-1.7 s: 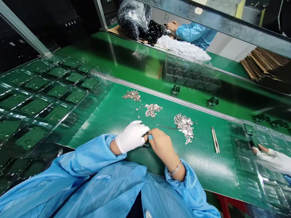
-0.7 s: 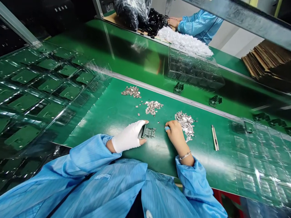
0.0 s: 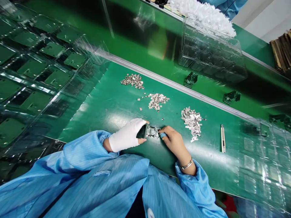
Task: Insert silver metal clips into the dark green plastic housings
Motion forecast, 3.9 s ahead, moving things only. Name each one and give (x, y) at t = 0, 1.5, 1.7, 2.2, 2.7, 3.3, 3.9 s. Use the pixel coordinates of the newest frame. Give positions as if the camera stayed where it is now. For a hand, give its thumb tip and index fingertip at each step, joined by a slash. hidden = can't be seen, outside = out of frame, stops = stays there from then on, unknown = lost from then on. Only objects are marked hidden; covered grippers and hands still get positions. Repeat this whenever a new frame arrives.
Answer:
dark green plastic housing: (151, 131) (153, 134) (153, 139) (153, 139) (151, 135) stops
thin black L-shaped hex key: (160, 128) (177, 137) stops
left hand: (143, 137)/(149, 123) (150, 138)/(152, 120) (146, 130)/(148, 117) (157, 133)/(155, 132) (151, 126)/(154, 122) (151, 126)/(156, 125) (149, 124)/(152, 115)
right hand: (165, 136)/(159, 134) (191, 130)/(188, 127) (192, 130)/(189, 127) (164, 133)/(161, 133) (162, 129)/(159, 127) (157, 128)/(155, 128) (161, 129)/(158, 123)

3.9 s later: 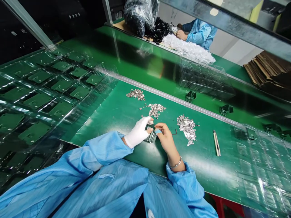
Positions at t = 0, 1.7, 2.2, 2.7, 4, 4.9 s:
dark green plastic housing: (151, 134) (147, 77) (147, 77) (147, 77) (147, 77) (153, 79)
dark green plastic housing: hidden hidden (93, 71) (135, 152) (170, 139) (170, 139)
right hand: (160, 132)/(157, 127) (155, 140)/(152, 132) (158, 135)/(156, 129) (146, 152)/(142, 136) (157, 141)/(158, 139) (162, 134)/(161, 135)

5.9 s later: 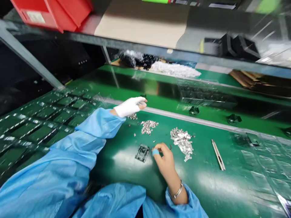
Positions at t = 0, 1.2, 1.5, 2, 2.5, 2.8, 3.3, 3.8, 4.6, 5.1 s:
dark green plastic housing: (142, 153) (136, 157) (136, 156) (140, 156) (140, 161) (138, 162) (135, 159) (135, 159) (139, 157) (143, 159)
left hand: (145, 109)/(145, 103) (142, 162)/(145, 150) (141, 159)/(146, 150) (143, 156)/(146, 149) (144, 153)/(146, 152) (143, 153)/(144, 155) (135, 146)/(138, 141) (140, 152)/(139, 155) (145, 163)/(144, 153) (149, 165)/(146, 154)
right hand: (156, 152)/(154, 153) (149, 156)/(146, 156) (149, 156)/(146, 155) (150, 157)/(146, 155) (150, 157)/(145, 151) (148, 158)/(144, 154) (152, 136)/(151, 136) (139, 155)/(141, 156) (149, 159)/(146, 158) (151, 158)/(146, 156)

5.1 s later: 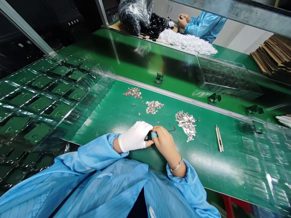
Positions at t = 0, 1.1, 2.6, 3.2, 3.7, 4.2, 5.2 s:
thin black L-shaped hex key: (171, 130) (171, 130) (154, 133) (170, 134) stops
left hand: (154, 142)/(151, 132) (140, 134)/(144, 121) unknown
right hand: (156, 136)/(152, 134) (154, 133)/(154, 129) (160, 142)/(154, 139) (149, 141)/(147, 138) (196, 145)/(191, 142) (196, 144)/(192, 139) (164, 133)/(160, 129)

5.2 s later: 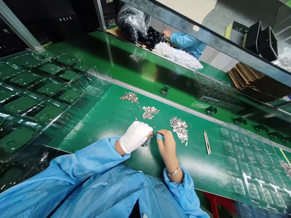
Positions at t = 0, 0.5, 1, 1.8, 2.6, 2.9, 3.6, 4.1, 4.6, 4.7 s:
dark green plastic housing: (146, 141) (146, 141) (146, 141) (146, 141) (148, 142) (147, 139) (146, 139) (146, 139) (152, 134) (149, 133)
left hand: (152, 131)/(147, 134) (150, 137)/(148, 139) (152, 135)/(150, 138) (149, 135)/(151, 139) (148, 133)/(148, 137) (146, 133)/(149, 129) (148, 136)/(151, 134) (147, 135)/(149, 130) (145, 141)/(146, 127) (145, 136)/(148, 123)
right hand: (160, 137)/(157, 134) (155, 143)/(152, 141) (155, 143)/(152, 139) (160, 140)/(158, 137) (157, 140)/(153, 135) (155, 135)/(153, 135) (152, 137)/(150, 136) (152, 138)/(150, 133) (149, 139)/(151, 128) (149, 136)/(151, 126)

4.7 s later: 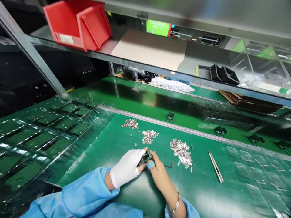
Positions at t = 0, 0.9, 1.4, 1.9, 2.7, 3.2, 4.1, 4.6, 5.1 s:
dark green plastic housing: (145, 159) (140, 108) stops
dark green plastic housing: hidden hidden hidden (88, 127) (139, 163) (139, 163) (144, 165) (145, 167) (146, 164)
right hand: (148, 163)/(150, 150) (152, 167)/(149, 158) (151, 170)/(147, 161) (149, 167)/(146, 157) (147, 165)/(149, 149) (150, 158)/(149, 154) (151, 164)/(149, 164) (152, 164)/(150, 164) (153, 162)/(151, 162)

